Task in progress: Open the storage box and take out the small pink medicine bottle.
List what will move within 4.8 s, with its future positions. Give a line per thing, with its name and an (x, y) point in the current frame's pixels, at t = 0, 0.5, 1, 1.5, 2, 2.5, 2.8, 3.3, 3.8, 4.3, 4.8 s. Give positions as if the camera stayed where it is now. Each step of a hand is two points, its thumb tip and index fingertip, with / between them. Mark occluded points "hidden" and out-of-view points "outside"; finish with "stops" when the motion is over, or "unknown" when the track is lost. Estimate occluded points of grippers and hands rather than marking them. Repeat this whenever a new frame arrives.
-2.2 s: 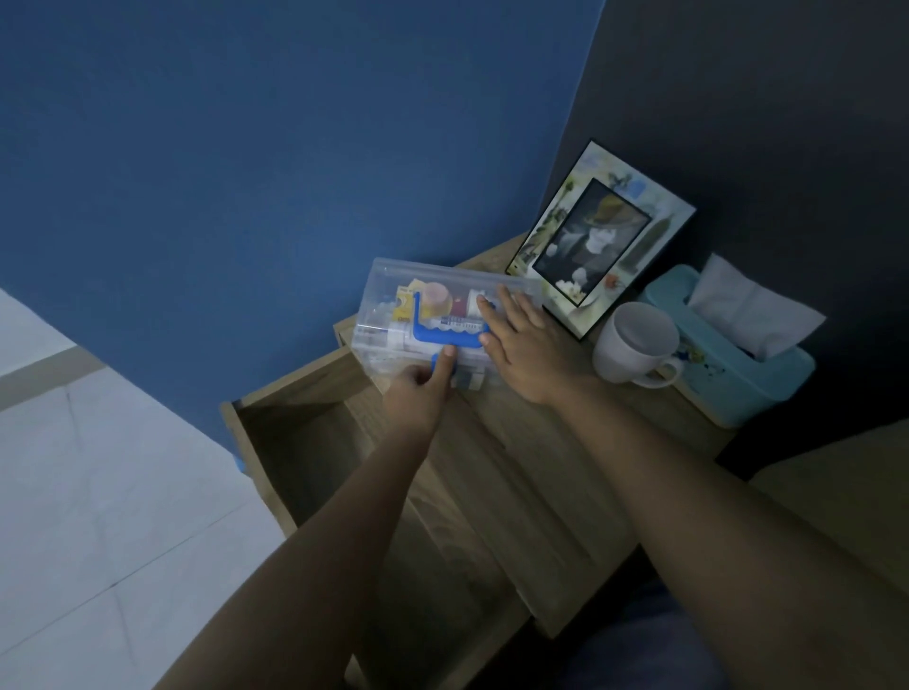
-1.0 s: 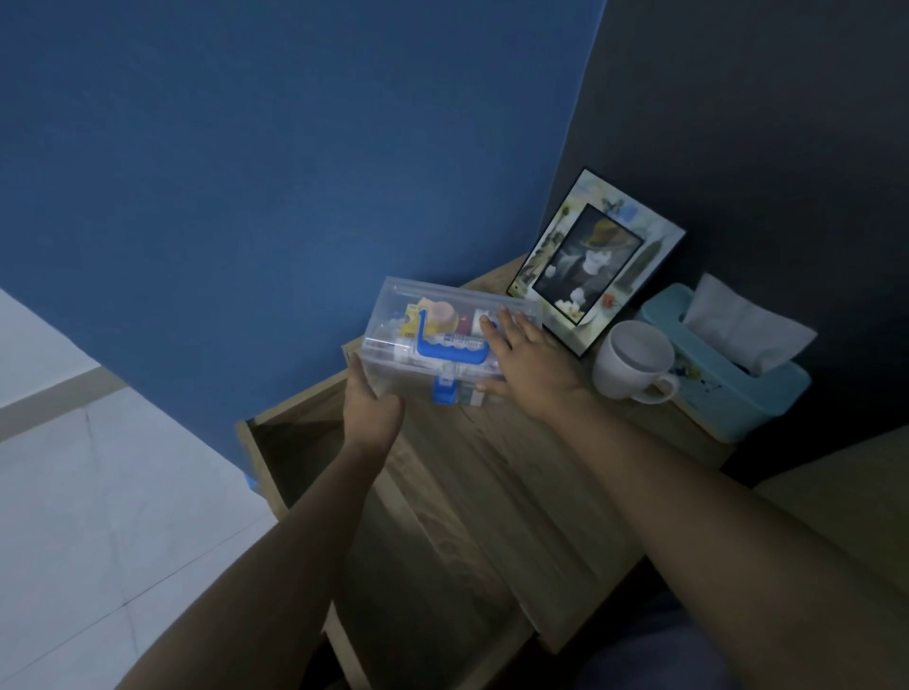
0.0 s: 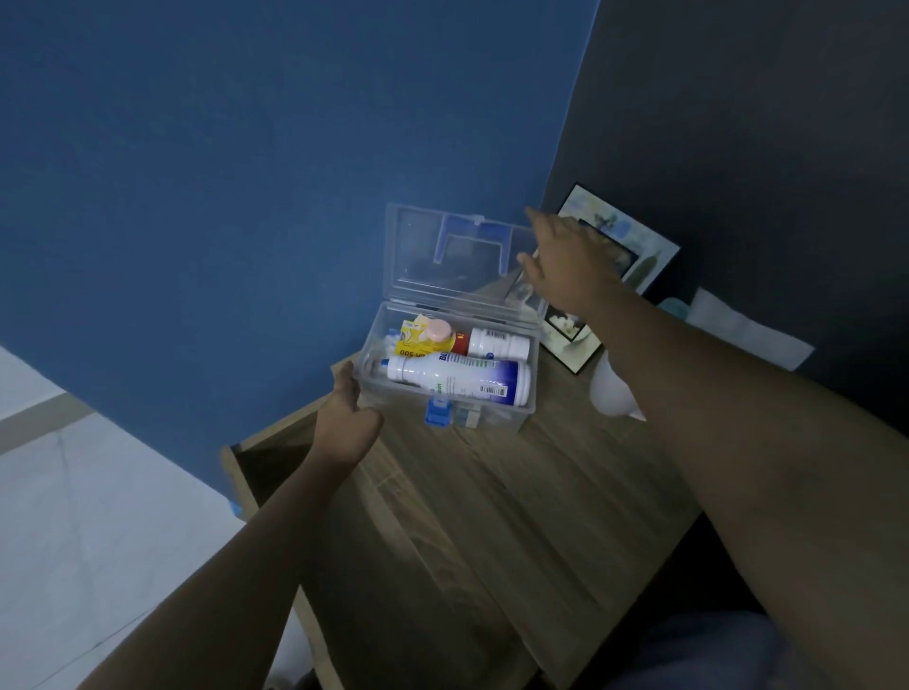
round pink bottle cap: (438, 330) (439, 330) (440, 334) (457, 339) (515, 400) (551, 414) (559, 407) (568, 395) (568, 426) (578, 416) (577, 431)
small clear medicine bottle: hidden hidden hidden (460, 350) (531, 422) (574, 442) (579, 435) (588, 421) (590, 450) (597, 446) (601, 454)
left hand: (376, 414)/(362, 359) (378, 416)/(362, 356) (370, 419)/(359, 356) (351, 384)/(350, 334) (500, 413)/(500, 404) (581, 437)/(549, 410) (599, 426)/(564, 410) (602, 413)/(569, 383) (612, 431)/(565, 402) (608, 454)/(573, 410) (607, 406)/(550, 439)
right hand: (525, 251)/(534, 211) (450, 332)/(435, 317) (448, 333)/(427, 317) (452, 366)/(441, 324) (517, 460)/(518, 375) (552, 499)/(558, 390) (563, 461)/(562, 396) (571, 449)/(590, 377) (565, 472)/(589, 413) (568, 478)/(587, 427) (581, 470)/(603, 422)

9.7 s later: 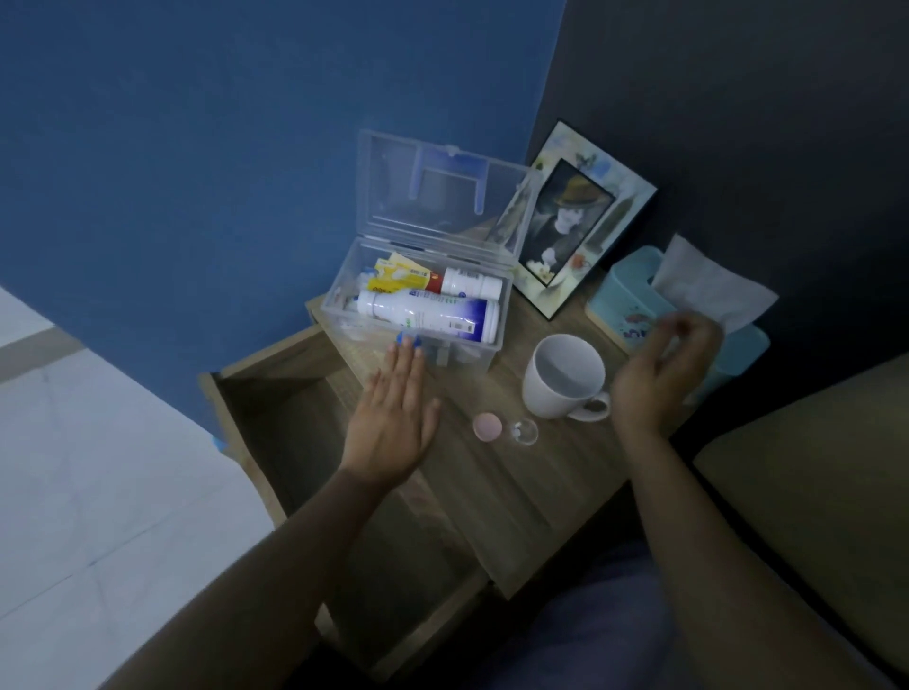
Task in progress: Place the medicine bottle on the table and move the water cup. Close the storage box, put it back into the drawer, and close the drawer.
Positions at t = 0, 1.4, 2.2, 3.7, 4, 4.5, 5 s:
left hand: (435, 395)/(410, 345) (312, 265)/(355, 289) (372, 356)/(383, 356) (402, 346)/(410, 355) (402, 344)/(404, 357) (356, 287)/(335, 294) (369, 273)/(348, 292)
right hand: (666, 318)/(656, 319) (445, 337)/(435, 304) (432, 313)/(415, 277) (414, 327)/(414, 280) (414, 329)/(416, 281) (429, 315)/(426, 290) (431, 284)/(515, 265)

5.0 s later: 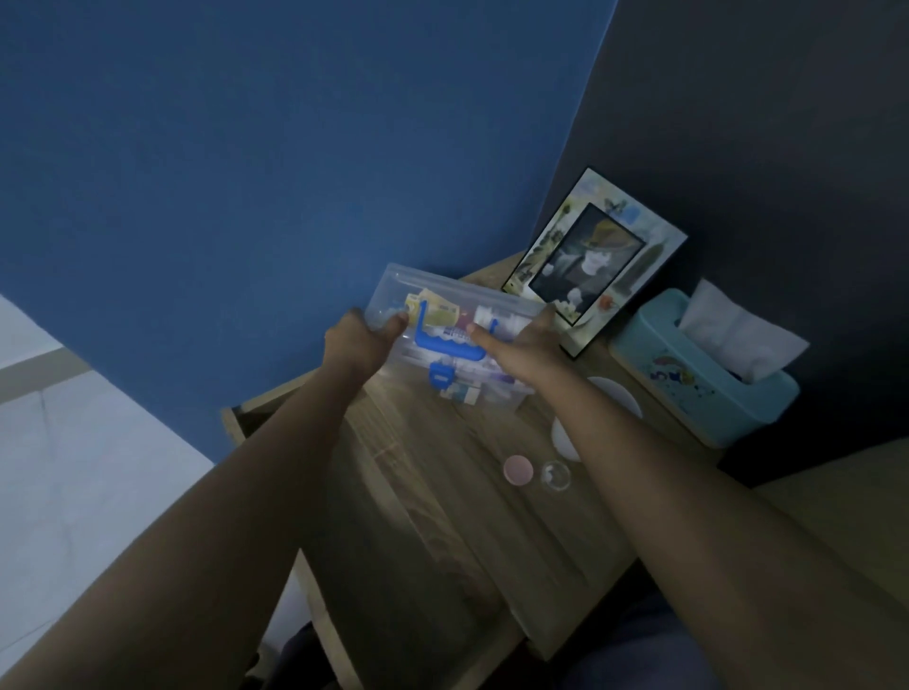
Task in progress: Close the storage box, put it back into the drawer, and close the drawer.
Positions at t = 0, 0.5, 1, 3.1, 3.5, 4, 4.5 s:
wooden nightstand drawer: (381, 541) (381, 541) (381, 541) (381, 541) (355, 547) (394, 511) (422, 488)
transparent storage box with blue handle: (454, 339) (414, 314) (361, 502) (349, 518) (356, 525) (356, 525) hidden
left hand: (402, 310)/(376, 326) (336, 276)/(330, 283) (324, 418)/(318, 385) (302, 450)/(293, 410) (242, 456)/(250, 458) (302, 400)/(327, 414) (336, 373)/(362, 395)
right hand: (466, 323)/(545, 303) (462, 320)/(510, 307) (349, 581)/(476, 533) (340, 574)/(370, 521) (397, 485)/(412, 431) stops

